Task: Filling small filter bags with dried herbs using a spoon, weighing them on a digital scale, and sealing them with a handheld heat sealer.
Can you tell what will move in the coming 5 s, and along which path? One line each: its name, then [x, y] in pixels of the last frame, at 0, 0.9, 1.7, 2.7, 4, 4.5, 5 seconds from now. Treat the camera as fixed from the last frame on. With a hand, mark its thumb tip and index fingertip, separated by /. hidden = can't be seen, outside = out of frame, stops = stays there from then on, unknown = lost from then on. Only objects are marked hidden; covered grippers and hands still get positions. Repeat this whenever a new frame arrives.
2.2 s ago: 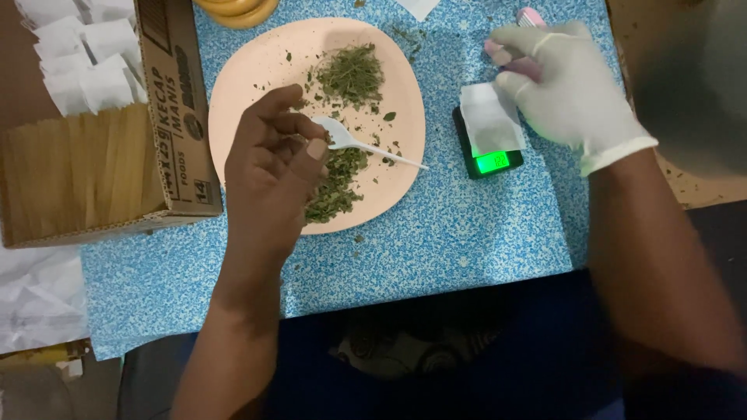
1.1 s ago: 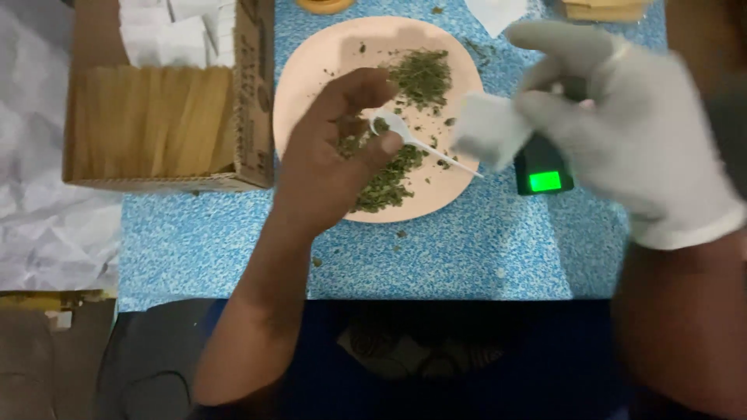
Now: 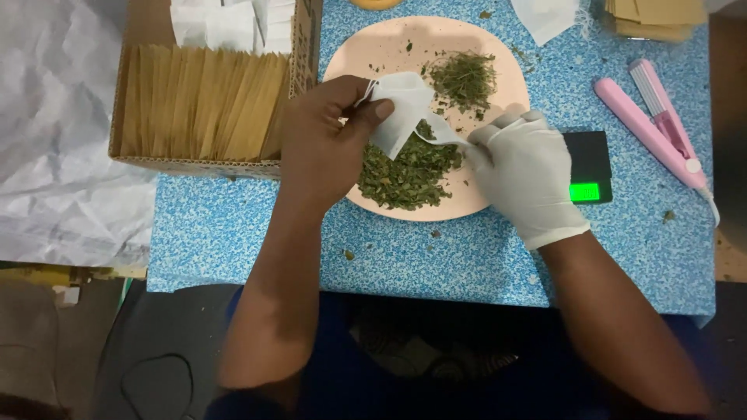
white filter bag: [399, 110] [418, 154] [423, 164] [423, 165] [424, 165] [425, 165] [425, 155]
white plastic spoon: [453, 139] [492, 109] [488, 116] stops
left hand: [387, 102]/[355, 129] [407, 137]/[396, 159] [416, 147]/[395, 170] [417, 148]/[421, 148] [419, 146]/[393, 170] [419, 146]/[401, 172] [416, 137]/[390, 163]
right hand: [464, 148]/[481, 145] [543, 106]/[529, 92] [548, 111]/[528, 100] [528, 115]/[524, 101] [526, 124]/[517, 111] [525, 126]/[517, 117] [524, 116]/[516, 110]

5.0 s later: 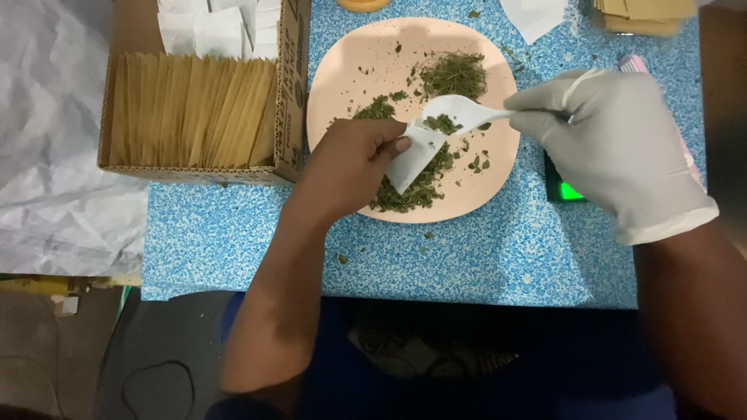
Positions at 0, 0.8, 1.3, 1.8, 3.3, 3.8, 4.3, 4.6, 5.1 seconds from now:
white filter bag: [414, 156] [400, 92] [421, 101] [444, 106] [449, 122] [629, 118] [611, 130] [593, 137] [585, 144]
white plastic spoon: [474, 114] [445, 137] hidden hidden hidden [495, 140] stops
left hand: [406, 139]/[380, 166] [383, 96]/[381, 78] [417, 111]/[396, 87] [403, 104]/[399, 90] [469, 148]/[442, 86] [450, 131]/[454, 97] [461, 138]/[462, 106] [457, 139]/[458, 106] [452, 137]/[453, 103]
right hand: [511, 116]/[504, 109] [462, 141]/[474, 126] [446, 116]/[437, 94] [473, 112]/[467, 102] [455, 157]/[459, 125] [629, 149]/[637, 114] [619, 159]/[632, 123] [603, 162]/[613, 135] [646, 144]/[634, 127]

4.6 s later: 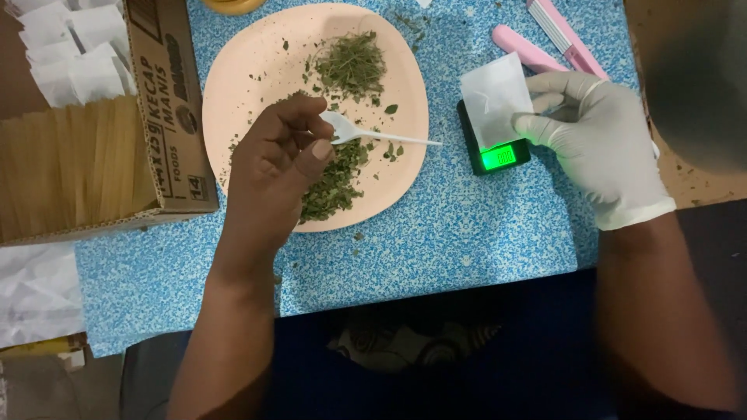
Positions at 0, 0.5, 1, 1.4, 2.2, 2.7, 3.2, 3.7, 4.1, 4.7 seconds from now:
white filter bag: [497, 100] [494, 108] [494, 108] [494, 108] [494, 108] [495, 104] [440, 144] [385, 138] [356, 122] [353, 123]
left hand: [322, 144]/[322, 106] [317, 143]/[316, 104] [315, 141]/[314, 102] [314, 140]/[314, 103] [318, 141]/[317, 104] [321, 144]/[321, 106] [417, 187]/[402, 128] [381, 167]/[373, 138] [355, 153]/[341, 116] [356, 153]/[339, 116]
right hand: [513, 125]/[517, 93] [552, 96]/[538, 79] [565, 89]/[549, 75] [564, 87]/[550, 72] [523, 100]/[526, 76] [524, 107]/[517, 69] [469, 163]/[468, 111] [518, 110]/[506, 69] [502, 114]/[494, 75] [504, 115]/[491, 79]

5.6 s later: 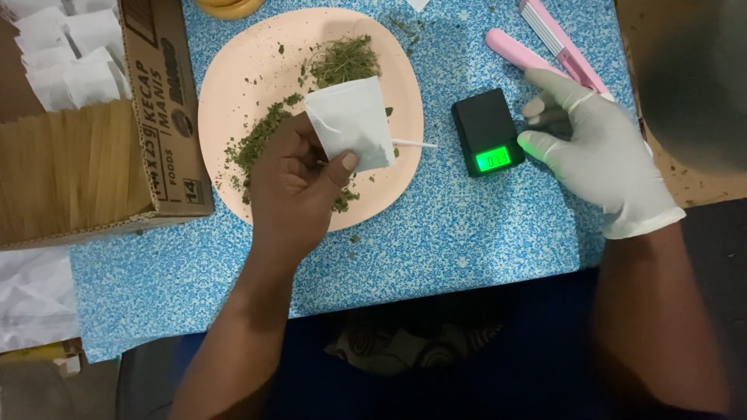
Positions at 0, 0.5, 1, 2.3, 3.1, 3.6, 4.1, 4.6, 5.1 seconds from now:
white filter bag: [350, 125] [352, 126] [371, 134] [495, 101] [488, 106] stops
left hand: [352, 156]/[338, 122] [355, 158]/[338, 120] [367, 167]/[351, 123] [374, 166]/[366, 125] [366, 162]/[355, 120] stops
right hand: [534, 142]/[523, 73] [523, 146]/[521, 72] [527, 103]/[524, 62] [518, 111]/[507, 61] [542, 83]/[538, 52] [555, 93]/[537, 69] stops

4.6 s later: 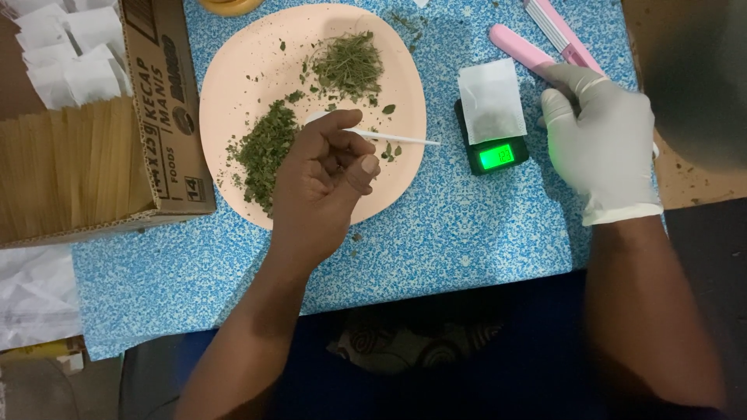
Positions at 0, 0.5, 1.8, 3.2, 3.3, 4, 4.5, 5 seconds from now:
white filter bag: [491, 103] [491, 103] [491, 103] [450, 147] [443, 151] [411, 167] [396, 169] [322, 134]
left hand: [368, 160]/[356, 117] [369, 161]/[356, 118] [366, 160]/[356, 119] [376, 164]/[384, 130] [385, 169]/[386, 134] [396, 179]/[395, 165] [385, 173]/[334, 115] [308, 137]/[250, 89]
right hand: [558, 92]/[542, 65] [556, 94]/[540, 66] [526, 70]/[521, 42] [484, 124]/[495, 89] [480, 126]/[484, 94] [449, 148]/[456, 117] [454, 143]/[453, 103] [525, 114]/[506, 77]

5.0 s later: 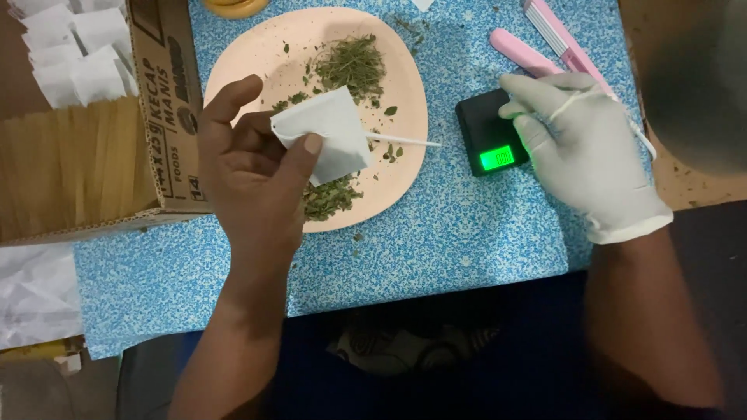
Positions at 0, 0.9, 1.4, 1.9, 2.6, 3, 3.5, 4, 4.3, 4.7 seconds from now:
white filter bag: [324, 134] [321, 134] [320, 134] [320, 135] [322, 137] [334, 142] [398, 175] [419, 155] [487, 103] [490, 103]
left hand: [311, 137]/[254, 88] [306, 138]/[245, 91] [306, 139]/[244, 91] [307, 138]/[250, 90] [310, 139]/[253, 91] [325, 144]/[268, 94] [386, 169]/[356, 124] [403, 181]/[366, 118] [377, 162]/[348, 109] [374, 162]/[345, 108]
right hand: [524, 116]/[506, 79] [516, 131]/[494, 90] [516, 128]/[495, 86] [534, 139]/[533, 79] [528, 143]/[525, 85] [556, 105]/[527, 61] [428, 189]/[407, 136] [441, 174]/[440, 117] [499, 123]/[504, 49] [515, 115]/[521, 56]

